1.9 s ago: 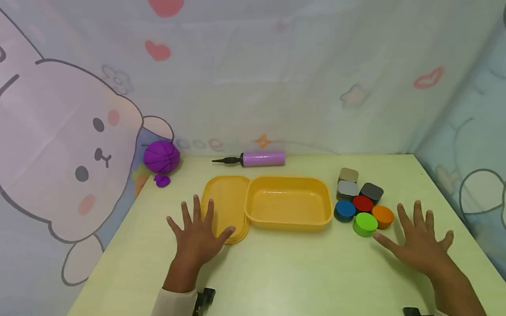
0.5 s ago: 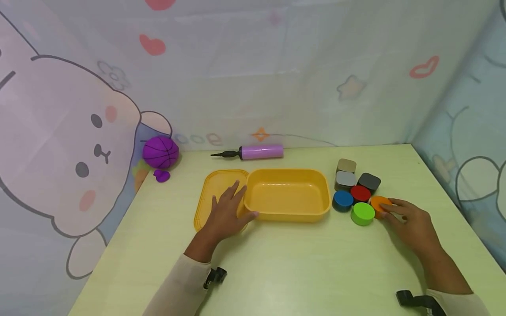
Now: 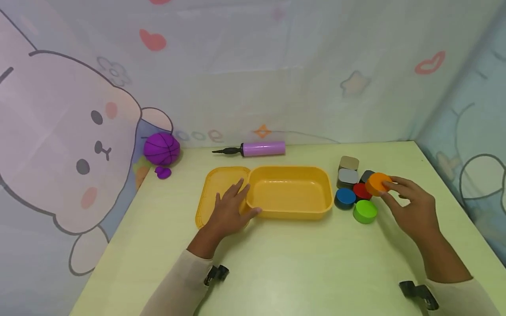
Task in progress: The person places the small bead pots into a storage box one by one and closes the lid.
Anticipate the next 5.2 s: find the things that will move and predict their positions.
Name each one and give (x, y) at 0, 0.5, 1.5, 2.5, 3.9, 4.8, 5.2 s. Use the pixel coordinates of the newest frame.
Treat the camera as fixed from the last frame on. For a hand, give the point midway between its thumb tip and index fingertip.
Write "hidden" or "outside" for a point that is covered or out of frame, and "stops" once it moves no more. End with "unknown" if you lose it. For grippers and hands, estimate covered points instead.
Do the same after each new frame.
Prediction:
orange round bead pot: (378, 184) (326, 173) (278, 180) (262, 183) stops
right hand: (373, 186) (324, 174) (276, 177) (268, 183) (320, 173) (351, 190) (359, 194)

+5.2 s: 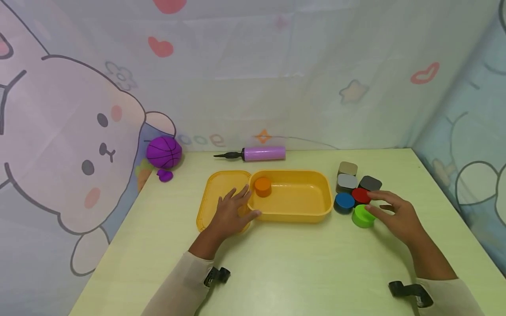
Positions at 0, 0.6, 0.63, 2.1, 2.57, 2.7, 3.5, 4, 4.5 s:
green round bead pot: (364, 216) (364, 216) (364, 216) (369, 202) (360, 186) (355, 184) (310, 184) (287, 192) (273, 195)
right hand: (357, 198) (358, 208) (358, 209) (364, 200) (355, 188) (351, 186) (307, 187) (284, 193) (270, 196)

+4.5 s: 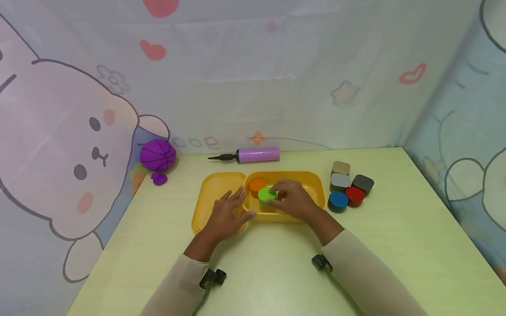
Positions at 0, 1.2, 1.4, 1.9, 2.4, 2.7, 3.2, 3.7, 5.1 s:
green round bead pot: (267, 196) (255, 202) stops
right hand: (265, 196) (266, 195) (270, 187) (294, 183) (317, 187) (331, 191) (334, 198) (333, 201) (331, 200)

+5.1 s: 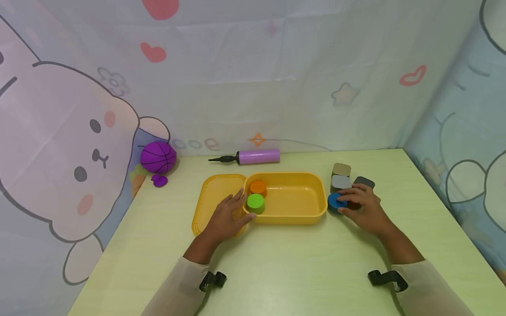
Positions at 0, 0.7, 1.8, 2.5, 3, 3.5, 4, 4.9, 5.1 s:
blue round bead pot: (337, 203) (336, 192) (302, 187) (284, 188) (281, 190) (276, 191) stops
right hand: (331, 202) (331, 195) (298, 186) (281, 185) (278, 189) (277, 189) (277, 187) (294, 176) (305, 175)

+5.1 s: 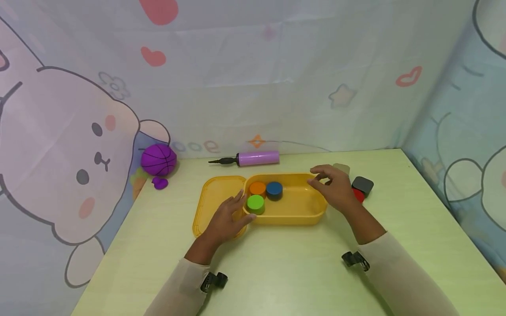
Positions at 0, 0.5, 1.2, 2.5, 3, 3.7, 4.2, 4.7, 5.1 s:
red round bead pot: (359, 196) (359, 196) (359, 196) (352, 198) (352, 199) (350, 198) (344, 190) (337, 185) (319, 186)
right hand: (304, 176) (325, 181) (347, 187) (349, 196) (349, 197) (347, 195) (342, 190) (334, 187) (318, 189)

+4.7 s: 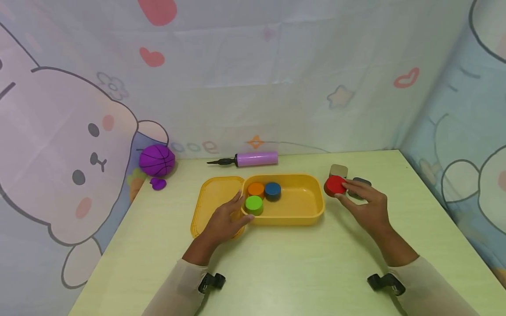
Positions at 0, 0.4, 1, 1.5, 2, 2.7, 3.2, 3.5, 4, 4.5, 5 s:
red round bead pot: (335, 186) (317, 187) (297, 191) (286, 198) (278, 204) (271, 205) stops
right hand: (333, 188) (316, 190) (297, 193) (285, 196) (278, 203) (278, 201) (291, 186) (305, 183) (331, 183) (349, 180) (350, 183)

